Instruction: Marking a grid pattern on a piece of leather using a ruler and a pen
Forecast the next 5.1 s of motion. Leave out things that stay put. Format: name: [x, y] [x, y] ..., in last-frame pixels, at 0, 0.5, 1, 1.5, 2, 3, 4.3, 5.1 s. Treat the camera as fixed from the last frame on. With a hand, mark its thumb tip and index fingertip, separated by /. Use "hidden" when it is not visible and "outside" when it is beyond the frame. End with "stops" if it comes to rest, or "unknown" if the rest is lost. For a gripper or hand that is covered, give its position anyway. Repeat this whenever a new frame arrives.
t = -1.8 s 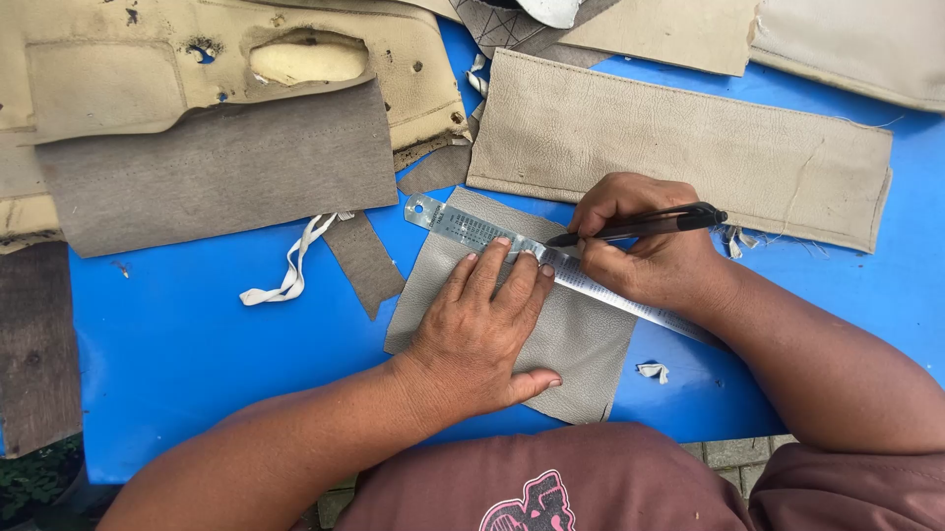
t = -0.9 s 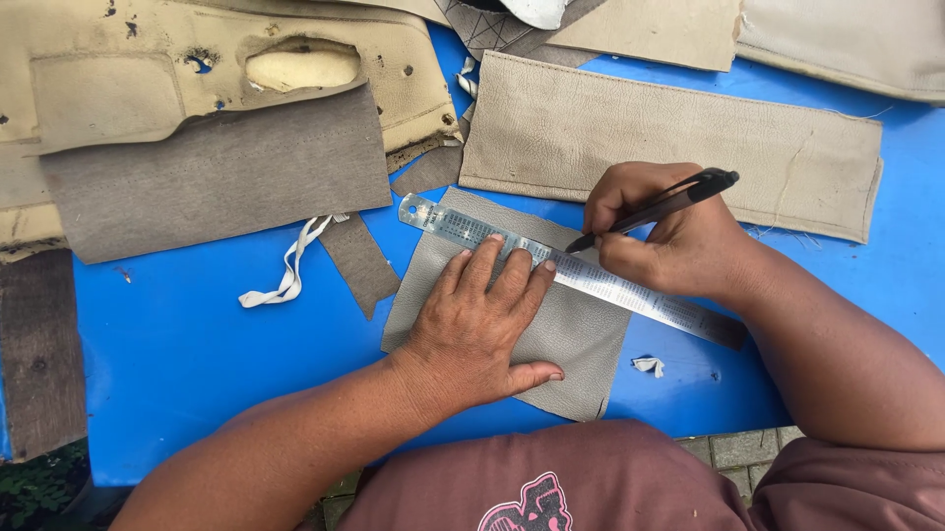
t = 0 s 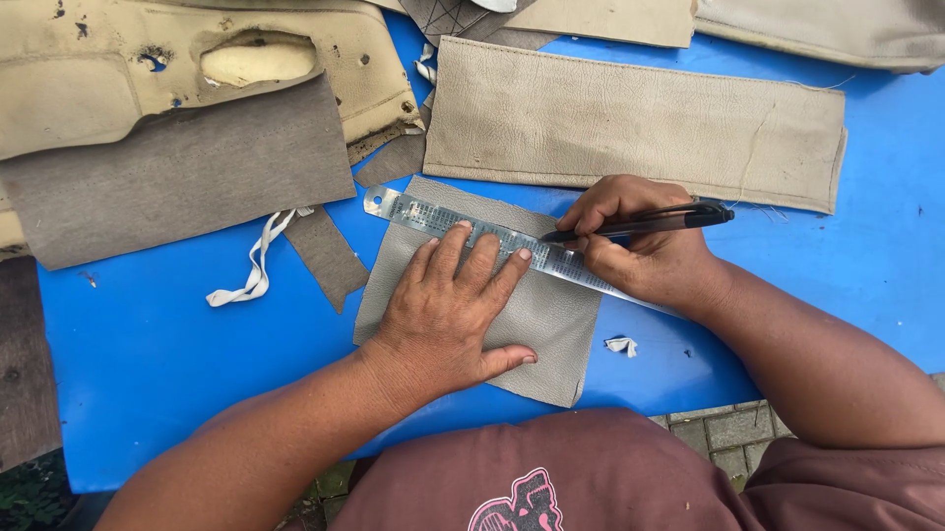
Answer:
black pen: [638, 224] [653, 223] [658, 224] [684, 224] [709, 215] [605, 296] [459, 236] [490, 237]
steel ruler: [533, 254] [533, 254] [533, 254] [533, 254] [533, 254] [515, 239] [439, 205] [456, 219]
left hand: [533, 359]/[524, 255] [533, 358]/[523, 255] [534, 357]/[524, 255] [536, 356]/[524, 255] [536, 357]/[525, 255] [398, 202]/[403, 204] stops
right hand: [590, 237]/[583, 237] [612, 243]/[603, 244] [617, 245]/[608, 247] [640, 247]/[633, 252] [667, 246]/[653, 250] [555, 271]/[551, 285] [409, 236]/[417, 235] [438, 238]/[444, 238]

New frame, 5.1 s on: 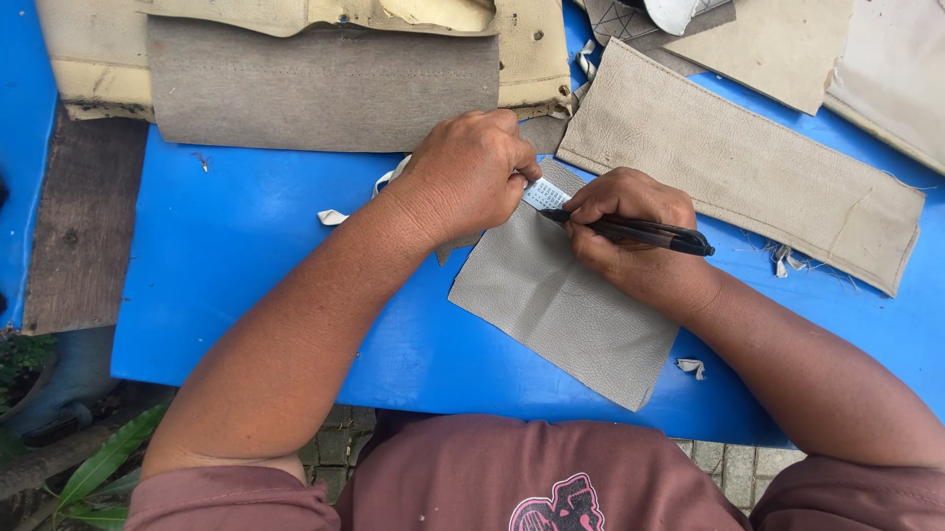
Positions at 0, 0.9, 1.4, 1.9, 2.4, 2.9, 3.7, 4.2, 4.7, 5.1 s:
black pen: [628, 230] [702, 257] [680, 273] [677, 270] [729, 294] [691, 288] [739, 288] [727, 291] [756, 305] [782, 327]
steel ruler: [569, 209] [608, 237] [620, 240] [620, 240] [620, 240] [621, 243] [620, 252] stops
left hand: [519, 176]/[523, 185] [524, 193]/[525, 180] [561, 208]/[532, 176] [558, 208]/[532, 175] [557, 209]/[533, 177] [552, 211]/[534, 179] [573, 279]/[596, 240] stops
right hand: [570, 219]/[582, 220] [638, 231]/[651, 232] [616, 253]/[633, 260] [620, 252]/[632, 259] [671, 274]/[680, 282] [651, 255]/[654, 263] [664, 267]/[680, 268] [659, 271]/[669, 277] [687, 286]/[698, 291] [712, 303]/[720, 310]

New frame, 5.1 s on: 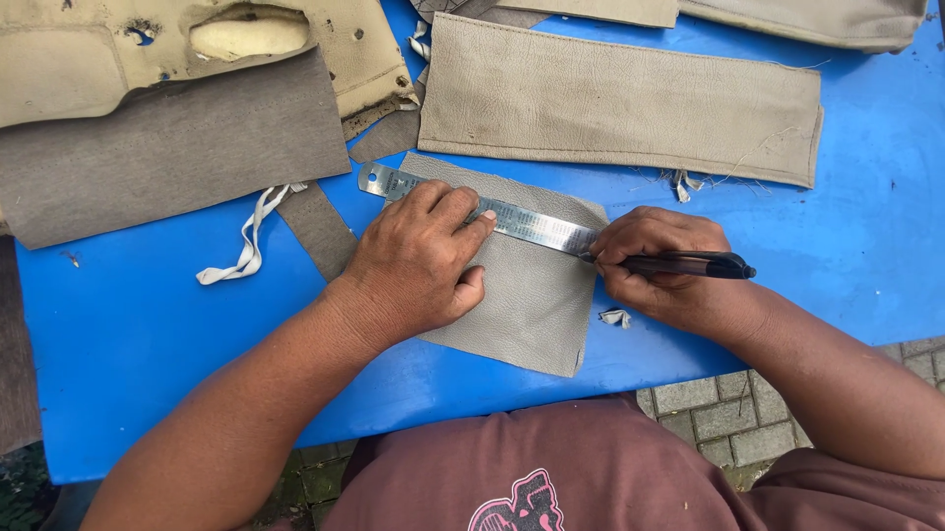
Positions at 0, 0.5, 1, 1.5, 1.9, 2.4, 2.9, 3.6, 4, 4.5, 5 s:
black pen: [669, 263] [699, 273] [637, 238] [671, 181] [669, 237] [599, 302] [589, 312] [597, 288] [592, 288] [595, 294] [624, 273]
steel ruler: [527, 224] [527, 224] [535, 226] [552, 133] [561, 200] [519, 267] [516, 264] [529, 243] stops
small gray leather rectangle: [484, 264] [484, 264] [484, 264] [503, 277] [523, 277] stops
left hand: [472, 268]/[482, 223] [475, 269]/[483, 225] [474, 272]/[491, 228] [490, 385]/[501, 321] [490, 394]/[519, 316] [489, 399]/[499, 306] [485, 395]/[499, 304] [482, 392]/[497, 307] [479, 322]/[485, 244] [477, 317]/[476, 231] [475, 318]/[474, 233]
right hand: [601, 257]/[607, 262] [628, 266]/[637, 272] [624, 242]/[626, 224] [638, 227]/[649, 214] [624, 276]/[629, 240] [587, 319]/[575, 277] [581, 321]/[571, 281] [589, 299]/[583, 261] [587, 300]/[582, 262] [582, 302]/[580, 266] [605, 291]/[607, 262]

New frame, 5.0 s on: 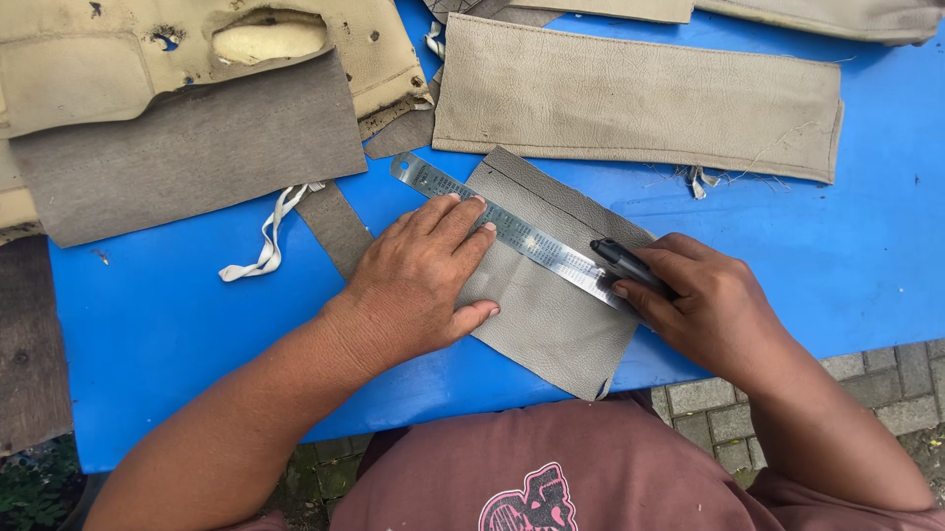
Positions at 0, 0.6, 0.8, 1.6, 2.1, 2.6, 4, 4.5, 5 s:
black pen: [639, 270] [629, 295] [629, 295] [795, 239] [612, 205] [550, 232] [534, 238] [574, 250] [584, 254]
left hand: [490, 315]/[489, 230] [493, 314]/[491, 229] [492, 313]/[491, 229] [494, 317]/[493, 232] [485, 303]/[486, 235] [455, 274]/[445, 208] [456, 254]/[445, 206] [456, 253]/[446, 202] [484, 269]/[491, 223]
right hand: [620, 288]/[622, 258] [610, 311]/[615, 271] [614, 306]/[618, 271] [816, 242]/[680, 258] [539, 206]/[548, 195] [487, 230]/[494, 214] [480, 233]/[477, 224] [521, 243]/[515, 239] [529, 254]/[527, 243]

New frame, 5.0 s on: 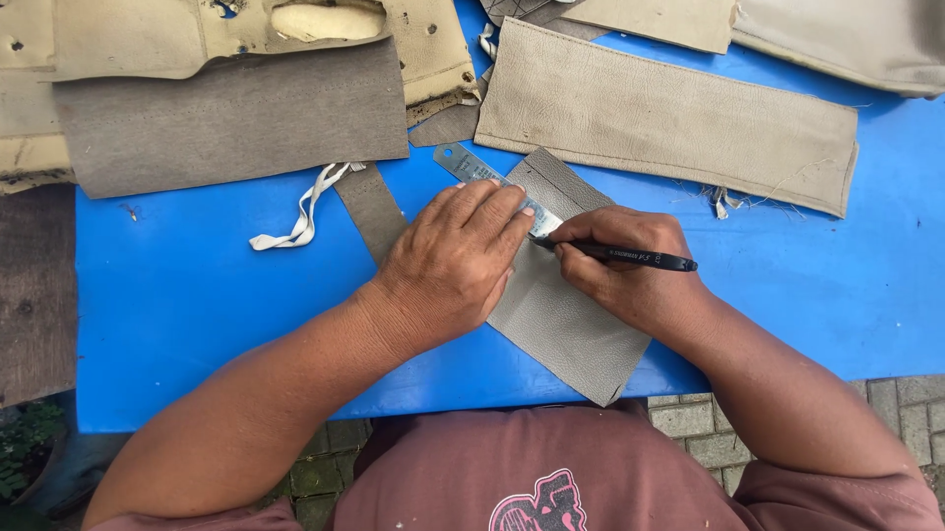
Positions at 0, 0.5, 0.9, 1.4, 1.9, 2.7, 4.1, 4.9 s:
black pen: [614, 254] [637, 233] [598, 266] [592, 276] [645, 267] [614, 261] [717, 339] [886, 387]
steel ruler: [551, 227] [551, 227] [538, 230] [539, 228] [563, 245] stops
left hand: [513, 261]/[527, 215] [516, 292]/[526, 217] [504, 291]/[513, 182] [506, 295]/[502, 215] [518, 292]/[522, 233] [516, 297]/[524, 231] stops
right hand: [560, 249]/[560, 239] [573, 234]/[563, 220] [555, 253]/[550, 242] [555, 252]/[548, 245] [591, 246]/[584, 239] [563, 258]/[562, 246] [656, 325]/[654, 314] [788, 366]/[788, 366]

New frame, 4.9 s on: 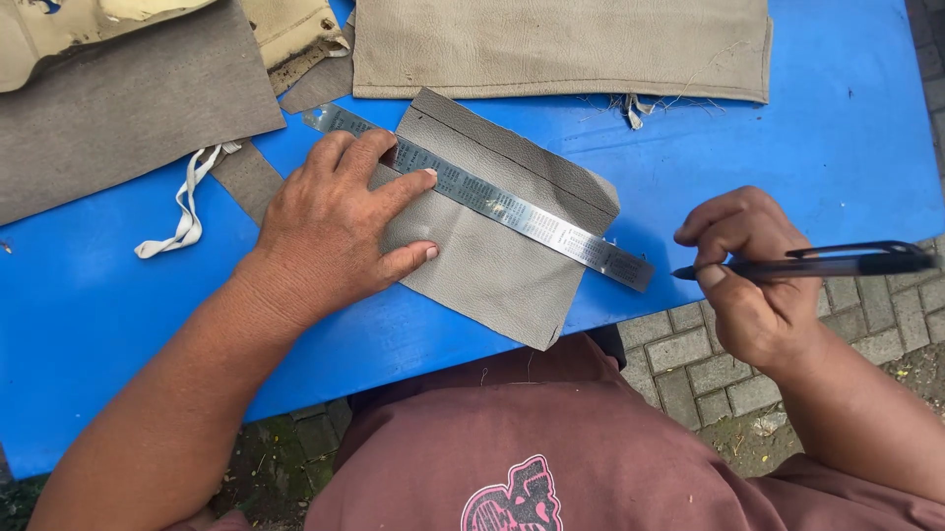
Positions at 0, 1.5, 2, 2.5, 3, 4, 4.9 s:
black pen: [803, 267] [645, 180] [537, 236] [530, 222] [529, 221] [517, 231] [560, 205]
steel ruler: [478, 196] [549, 120] [456, 205] [455, 204] [447, 204] stops
small gray leather rectangle: [478, 218] [465, 180] [481, 225] [469, 222] [465, 225] [465, 224] [459, 212]
left hand: [429, 256]/[427, 180] [440, 248]/[421, 219] [373, 309]/[357, 259] [440, 361]/[429, 281] [442, 364]/[436, 268] [474, 316]/[446, 233] [493, 326]/[476, 231]
right hand: [708, 267]/[709, 267] [591, 217]/[600, 147] [540, 250]/[514, 214] [538, 243]/[515, 202] [525, 249]/[508, 207] [505, 262]/[501, 217] [543, 245]/[544, 219]

